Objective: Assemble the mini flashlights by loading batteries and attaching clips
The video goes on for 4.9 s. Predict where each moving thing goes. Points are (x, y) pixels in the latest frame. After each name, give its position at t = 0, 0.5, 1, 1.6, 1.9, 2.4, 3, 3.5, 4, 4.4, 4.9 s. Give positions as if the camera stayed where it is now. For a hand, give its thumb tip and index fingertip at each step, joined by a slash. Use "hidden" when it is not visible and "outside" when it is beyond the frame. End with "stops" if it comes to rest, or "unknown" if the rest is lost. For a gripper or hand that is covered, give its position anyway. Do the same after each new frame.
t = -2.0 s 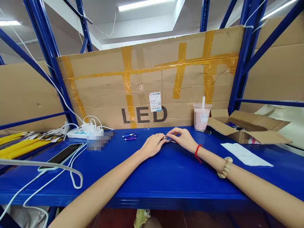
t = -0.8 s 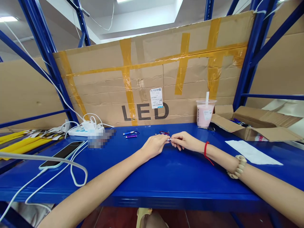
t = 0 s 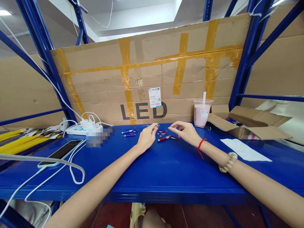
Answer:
dark mini flashlight with clip: (156, 127) (163, 132) (164, 136) (165, 137) (165, 136) stops
left hand: (157, 128)/(160, 126) (163, 133)/(167, 134) (167, 137)/(170, 137) (165, 138)/(165, 141) (164, 136)/(165, 140) (165, 136)/(166, 137) (165, 137)/(166, 141) (164, 136)/(169, 135) (163, 133)/(167, 132) (164, 134)/(167, 133) (164, 134)/(167, 136)
right hand: (170, 128)/(171, 130) (167, 134)/(164, 134) (167, 135)/(169, 136) (167, 137)/(168, 139) (167, 136)/(168, 138) (167, 134)/(169, 137) (167, 136)/(171, 144) (166, 133)/(169, 142) (166, 133)/(168, 134) stops

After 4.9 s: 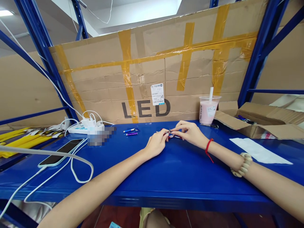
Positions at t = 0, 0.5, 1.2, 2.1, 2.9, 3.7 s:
left hand: (167, 133)/(171, 135) (170, 135)/(171, 138) (169, 138)/(170, 140) (171, 135)/(172, 137) (170, 139)/(173, 142) (167, 133)/(171, 133)
right hand: (171, 132)/(171, 132) (173, 134)/(174, 134) (174, 137)/(174, 138) (173, 133)/(175, 138) (172, 139)/(177, 144) (169, 133)/(169, 132)

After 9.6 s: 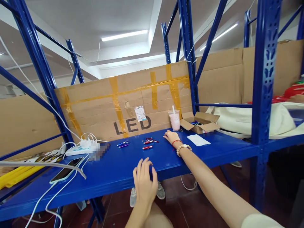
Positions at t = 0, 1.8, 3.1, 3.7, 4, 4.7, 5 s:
red mini flashlight: (147, 148) hidden (144, 139) (146, 139) stops
left hand: (150, 169)/(153, 165) (160, 141)/(156, 129) (144, 138)/(145, 138) (147, 140)/(148, 139) (145, 139)/(147, 138) stops
right hand: (164, 137)/(164, 134) (156, 130)/(157, 127) (146, 135)/(147, 136) (146, 137)/(147, 138) (147, 137)/(148, 139) (146, 140)/(147, 142) (146, 140)/(147, 141)

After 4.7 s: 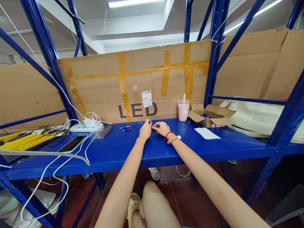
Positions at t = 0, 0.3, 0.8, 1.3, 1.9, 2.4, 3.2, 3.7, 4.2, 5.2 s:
right hand: (151, 126)/(152, 128) (152, 126)/(153, 127) (153, 123)/(154, 124) (153, 122)/(154, 124) (155, 119)/(154, 121) (153, 119)/(153, 121) (153, 121)/(153, 122) (153, 121)/(153, 123) (153, 121)/(153, 123) (152, 124)/(153, 127)

